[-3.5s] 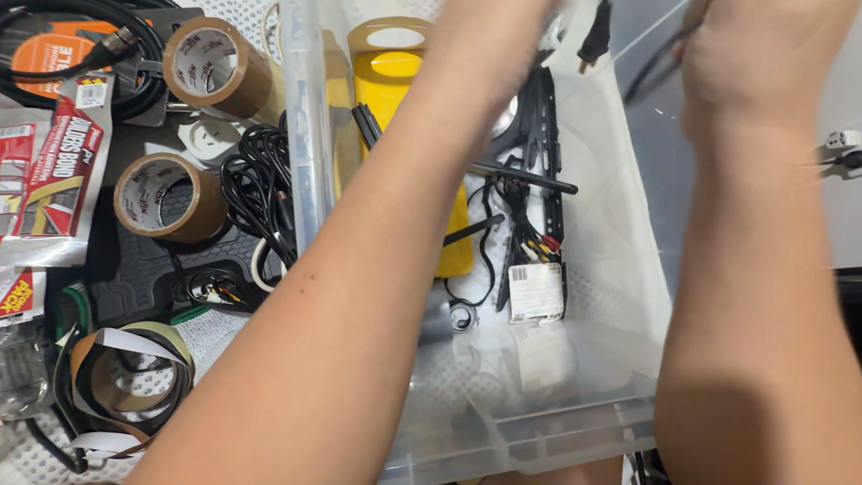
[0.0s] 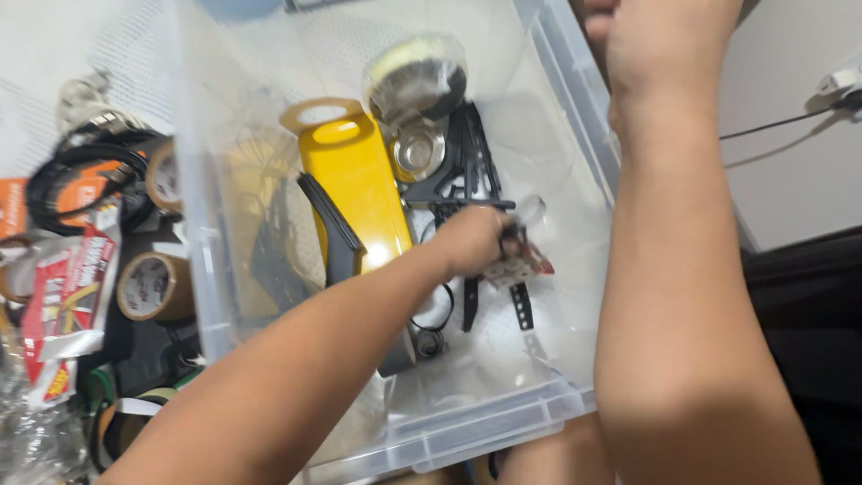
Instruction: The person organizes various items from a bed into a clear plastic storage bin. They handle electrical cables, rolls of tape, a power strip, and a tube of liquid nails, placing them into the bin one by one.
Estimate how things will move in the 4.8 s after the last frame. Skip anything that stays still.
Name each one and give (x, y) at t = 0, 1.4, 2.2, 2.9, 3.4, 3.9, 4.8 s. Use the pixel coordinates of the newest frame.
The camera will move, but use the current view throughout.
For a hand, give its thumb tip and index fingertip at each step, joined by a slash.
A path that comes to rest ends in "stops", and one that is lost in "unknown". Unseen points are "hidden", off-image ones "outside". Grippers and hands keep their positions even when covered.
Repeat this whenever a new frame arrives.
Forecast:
red pack of small white rolls: (519, 263) (452, 251) (474, 325) stops
black angled plastic bracket: (339, 249) (339, 249) (339, 249) (309, 266) (415, 291) (405, 352) (367, 338)
left hand: (508, 250)/(508, 240) (443, 219)/(441, 206) (473, 297)/(462, 284) (398, 270)/(404, 258) (500, 335)/(501, 326) (465, 299)/(464, 290) (434, 313)/(429, 299)
right hand: outside (482, 77)/(496, 91) (492, 66)/(505, 71) (496, 66)/(511, 68) (512, 55)/(524, 58) (498, 51)/(511, 56) (458, 94)/(477, 86)

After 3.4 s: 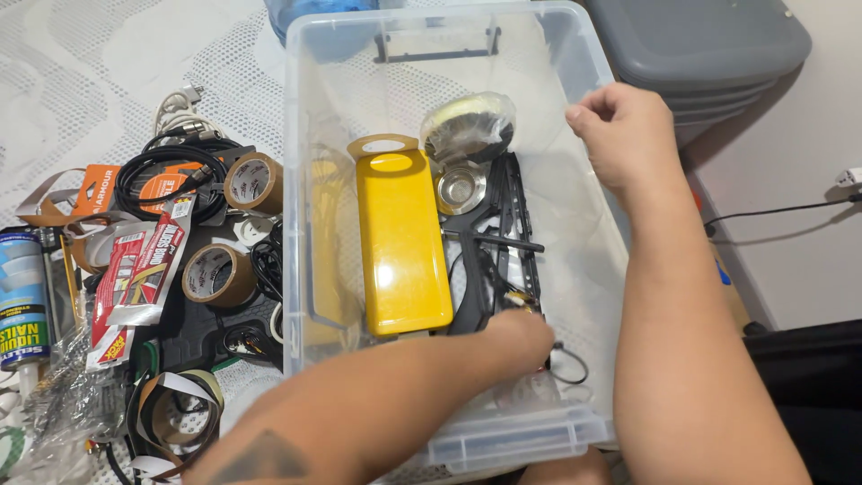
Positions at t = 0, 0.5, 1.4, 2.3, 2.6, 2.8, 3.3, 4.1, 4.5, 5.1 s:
black angled plastic bracket: (470, 299) (455, 356) (464, 329) stops
caulking gun with Liquid Nails tube: (20, 296) (20, 296) (20, 296) (20, 296) (20, 296) (20, 296) (20, 296) (3, 265) (91, 260) (87, 264)
left hand: (531, 357)/(532, 350) (499, 321)/(497, 314) (473, 329)/(468, 317) (122, 464)/(126, 460) (154, 453)/(154, 444) (129, 445)/(132, 434) (40, 332)/(21, 322) (49, 296)/(1, 298) (113, 302)/(71, 295) (116, 288)/(75, 283)
right hand: (570, 112)/(578, 115) (559, 108)/(568, 112) (520, 138)/(534, 134) (384, 155)/(395, 150) (451, 136)/(462, 137) (450, 138)/(460, 138) (430, 133)/(445, 132) (420, 139)/(434, 140) (407, 142)/(420, 142) (400, 140)/(410, 136)

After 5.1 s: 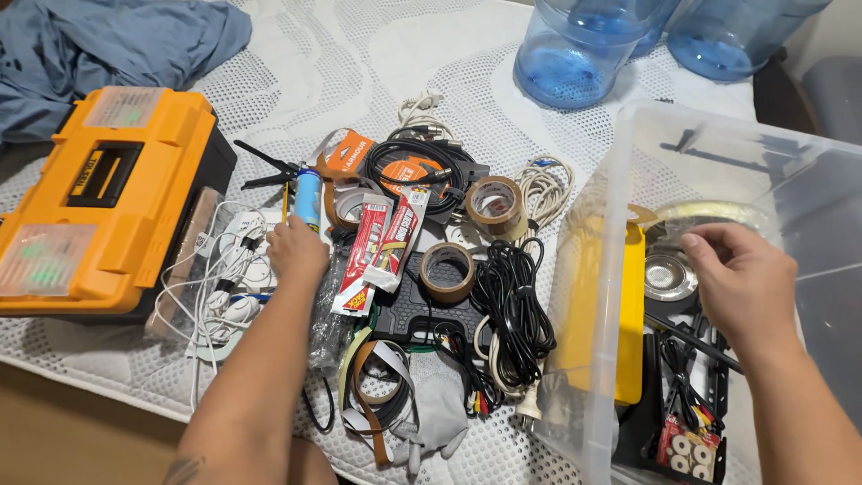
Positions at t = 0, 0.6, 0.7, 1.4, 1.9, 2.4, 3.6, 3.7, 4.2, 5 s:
caulking gun with Liquid Nails tube: (307, 213) (306, 215) (306, 210) (304, 212) (313, 192) outside (696, 369) (695, 378) (693, 332) (681, 330)
left hand: (320, 240)/(293, 224) (328, 242)/(292, 222) (318, 241)/(287, 219) (313, 245)/(283, 218) (328, 219)/(286, 179) (393, 29)/outside (701, 361)/(676, 332) (675, 360)/(681, 355) (649, 241)/(647, 241) (794, 233)/(789, 225)
right hand: (690, 238)/(692, 235) (685, 240)/(691, 236) (688, 240)/(691, 236) (690, 245)/(696, 243) (673, 248)/(675, 243) (693, 234)/(692, 228) (730, 299)/(738, 293) (717, 301)/(722, 295) (673, 327)/(712, 308) (702, 266)/(688, 236)

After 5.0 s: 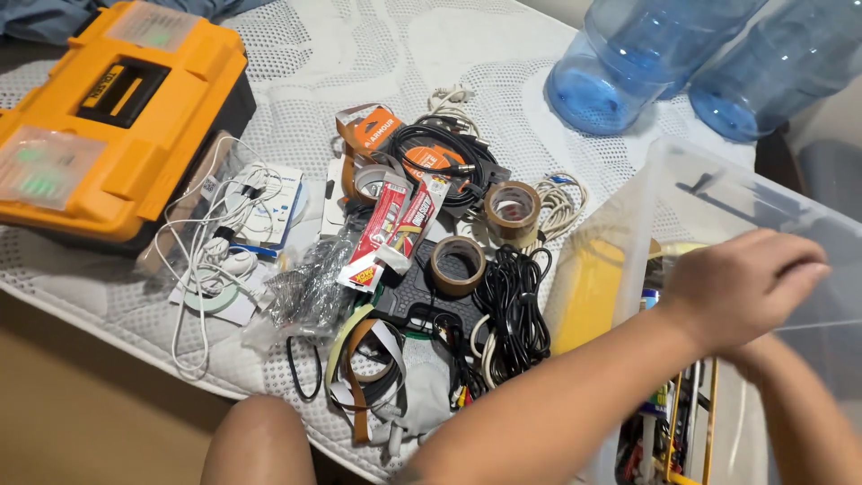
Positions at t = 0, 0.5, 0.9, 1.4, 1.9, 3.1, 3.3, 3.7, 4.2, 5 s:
microphone cables on orange cards: (434, 160) (434, 160) (434, 160) (434, 160) (434, 160) (434, 160) (437, 144) (452, 87) outside (334, 336)
red Builders Bond packet: (393, 229) (393, 229) (393, 229) (398, 212) (401, 202) (338, 217) stops
brown packing tape roll: (457, 265) (457, 265) (457, 265) (435, 247) (418, 226) stops
brown edging strip: (350, 135) (350, 135) (350, 135) (350, 135) (350, 135) (350, 135) (350, 135) (358, 8) outside (492, 91)
left hand: (805, 276)/(800, 268) (519, 318)/(480, 303) (534, 324)/(485, 276) (414, 243)/(378, 182) (394, 232)/(378, 221) (438, 174)/(427, 181) (450, 164)/(444, 179) (448, 138)/(442, 119) (477, 16)/(513, 24) (298, 287)/(308, 272)
right hand: (695, 298)/(686, 268) (661, 286)/(671, 273) (667, 297)/(677, 285) (664, 295)/(674, 280) (666, 292)/(676, 278) (668, 288)/(680, 276) (667, 281)/(680, 269) (664, 284)/(673, 274) (698, 271)/(691, 251) (596, 119)/(592, 120)

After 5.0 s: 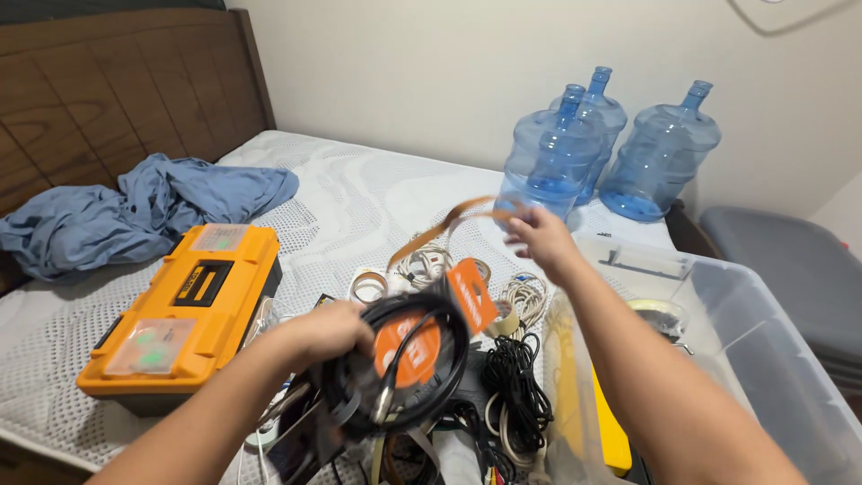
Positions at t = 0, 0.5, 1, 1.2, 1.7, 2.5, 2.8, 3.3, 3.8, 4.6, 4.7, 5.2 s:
caulking gun with Liquid Nails tube: (637, 397) (637, 397) (637, 397) (637, 397) (637, 397) (626, 379) (615, 360) (622, 381) stops
microphone cables on orange cards: (404, 353) (430, 309) (628, 235) (696, 259) (717, 316) (690, 358) (685, 350) (671, 388) (671, 388) (700, 381) (694, 376) (689, 387)
bundled black cable: (517, 388) (517, 388) (517, 388) (517, 388) (517, 388) (517, 388) (517, 388) (517, 388) (489, 357) (516, 270) (564, 257) (631, 381)
brown edging strip: (451, 220) (437, 250) (423, 278) stops
left hand: (369, 350)/(371, 343) (393, 340)/(417, 321) (564, 253)/(565, 228) (620, 270)/(631, 246) (662, 332)/(628, 301) (627, 345)/(618, 327) (633, 350)/(631, 333) (563, 312)/(563, 302) (526, 371)/(471, 334) (546, 261)/(531, 253) (600, 248)/(567, 233) (650, 427)/(639, 421)
right hand: (512, 222)/(512, 223) (538, 297)/(477, 315) (730, 217)/(694, 227) (808, 213)/(775, 219) (739, 322)/(749, 271) (691, 350)/(699, 320) (670, 357)/(680, 321) (612, 305)/(622, 283) (558, 331)/(569, 311) (701, 387)/(695, 373) (694, 383)/(685, 364) (681, 386)/(669, 353)

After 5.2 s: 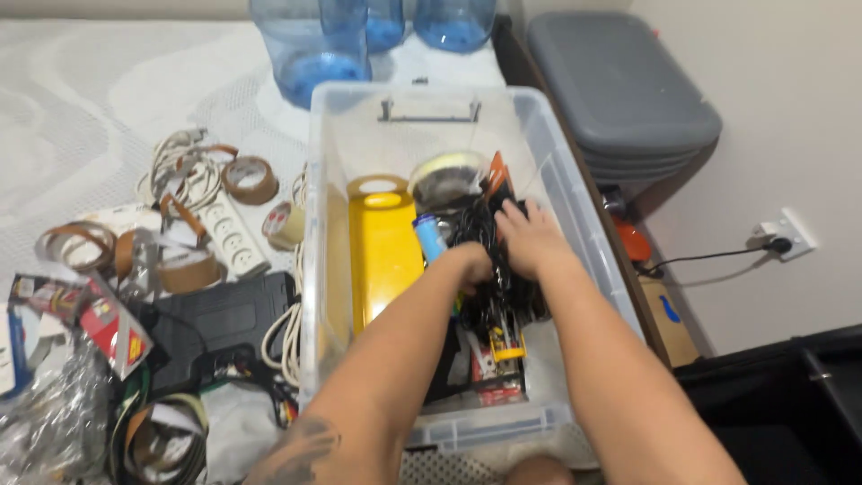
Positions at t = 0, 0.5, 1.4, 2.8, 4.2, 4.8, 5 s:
bundled white extension cord: (327, 207) (327, 207) (338, 270) (484, 283) (494, 232) (457, 203) (457, 203)
white power strip: (229, 238) (229, 238) (229, 238) (229, 238) (229, 238) (263, 234) (266, 232)
left hand: (492, 297)/(484, 293) (324, 167)/(334, 153) (334, 270)/(310, 258) (502, 309)/(482, 282) unknown
right hand: (509, 252)/(497, 220) (503, 267)/(499, 222) (503, 263)/(504, 217) (524, 257)/(513, 218) (474, 250)/(466, 234) (452, 246)/(450, 206) (448, 252)/(440, 209)

